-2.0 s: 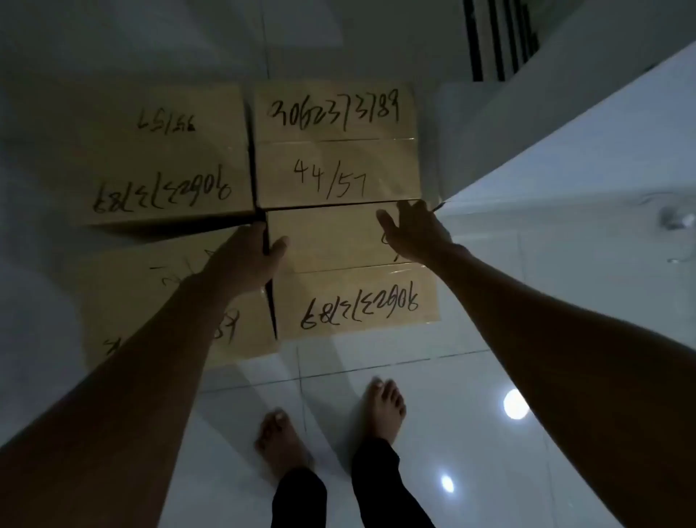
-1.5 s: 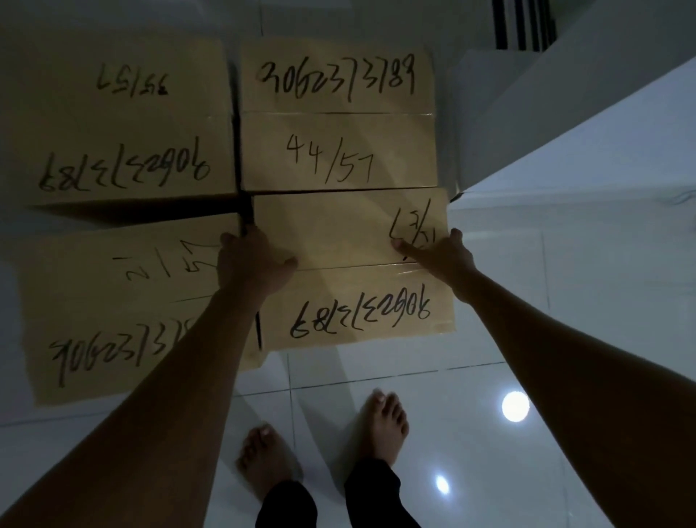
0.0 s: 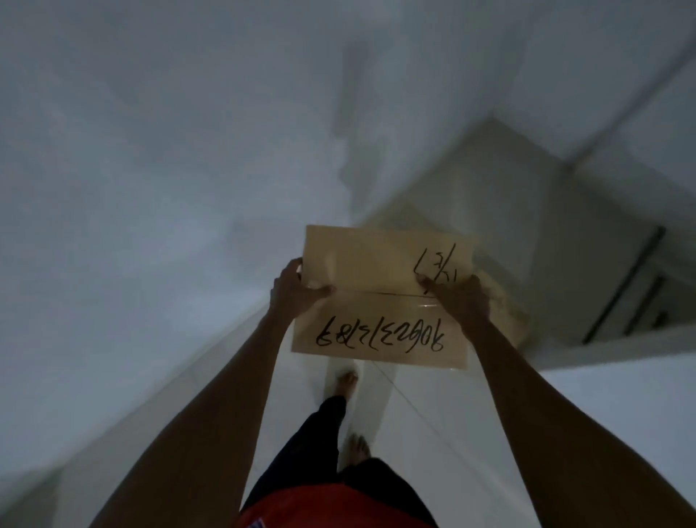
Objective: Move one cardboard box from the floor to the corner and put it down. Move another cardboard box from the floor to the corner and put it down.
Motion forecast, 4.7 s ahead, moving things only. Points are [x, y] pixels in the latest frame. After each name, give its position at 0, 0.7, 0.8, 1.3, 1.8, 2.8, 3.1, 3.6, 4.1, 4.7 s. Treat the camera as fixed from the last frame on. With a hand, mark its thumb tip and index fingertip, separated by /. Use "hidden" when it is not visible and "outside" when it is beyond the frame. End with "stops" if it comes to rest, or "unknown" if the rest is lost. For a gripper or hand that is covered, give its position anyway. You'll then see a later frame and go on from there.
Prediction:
cardboard box marked 12/57: [384, 295] outside outside outside outside outside stops
left hand: [338, 287]/[304, 260] outside outside outside outside outside outside [128, 365]/[141, 309] [359, 286]/[360, 253] [505, 220]/[494, 202]
right hand: [415, 272]/[449, 284] outside/[71, 425] outside/[21, 463] outside outside/[48, 508] outside/[33, 466] outside/[62, 415] [272, 392]/[339, 377] [475, 329]/[507, 337] [574, 265]/[583, 285]

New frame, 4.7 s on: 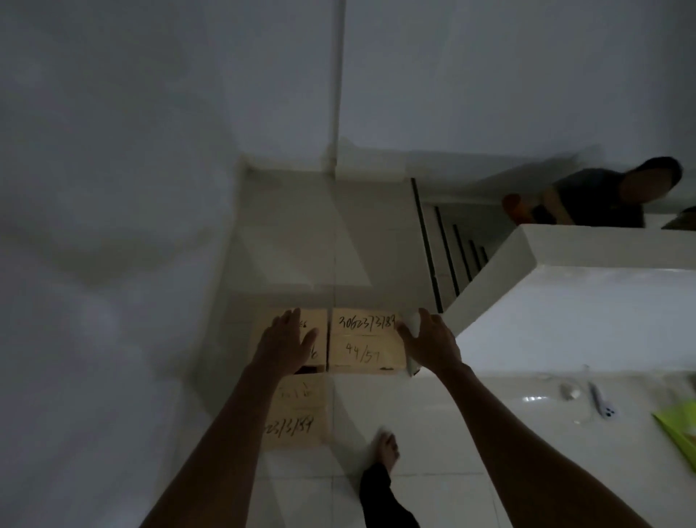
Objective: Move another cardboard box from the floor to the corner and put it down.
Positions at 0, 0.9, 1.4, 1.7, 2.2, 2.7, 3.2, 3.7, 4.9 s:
cardboard box marked 44/57: [368, 339] [368, 342] [374, 339] [370, 306] [291, 344] outside hidden outside outside
left hand: [315, 328]/[295, 308] [345, 326]/[335, 321] [352, 325]/[338, 314] [341, 295]/[326, 285] [234, 382]/[199, 379] outside unknown
right hand: [395, 320]/[412, 320] [386, 334]/[400, 332] [390, 329]/[406, 331] [392, 294]/[410, 295] [324, 317]/[352, 303] outside unknown

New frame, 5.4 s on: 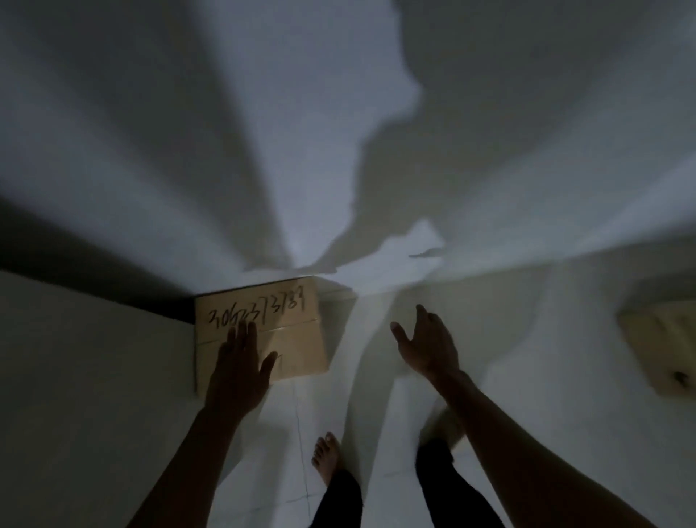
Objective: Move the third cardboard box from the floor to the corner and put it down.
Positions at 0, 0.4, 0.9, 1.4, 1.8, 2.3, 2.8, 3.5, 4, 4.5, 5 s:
cardboard box marked 21/57: [661, 346] [661, 346] [661, 346] [661, 346] [661, 346] [661, 346] outside outside outside [462, 326] [386, 323]
left hand: [272, 349]/[247, 317] [522, 295]/[486, 245] outside outside outside outside outside outside [638, 307]/[543, 320] [417, 328]/[380, 342] [364, 335]/[335, 328]
right hand: [394, 321]/[423, 305] [684, 320]/outside outside outside outside outside outside outside [695, 296]/[671, 304] [485, 310]/[486, 312] [408, 315]/[418, 315]

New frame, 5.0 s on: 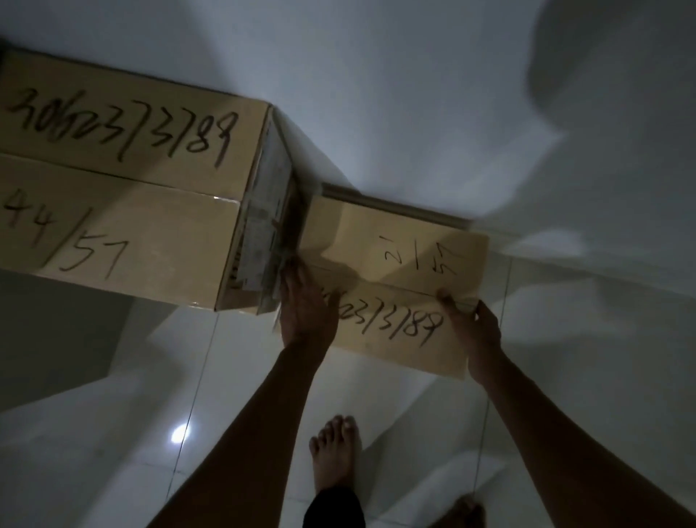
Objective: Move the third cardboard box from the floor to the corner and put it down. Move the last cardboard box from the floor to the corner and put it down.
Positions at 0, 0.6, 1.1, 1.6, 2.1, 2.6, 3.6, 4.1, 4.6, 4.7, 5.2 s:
cardboard box marked 21/57: [384, 285] [370, 268] [600, 329] stops
cardboard box marked 35/57: outside outside outside outside outside outside outside hidden hidden hidden [667, 356]
left hand: [340, 289]/[293, 255] [324, 288]/[293, 245] outside unknown
right hand: [439, 290]/[456, 298] [430, 277]/[466, 282] outside unknown

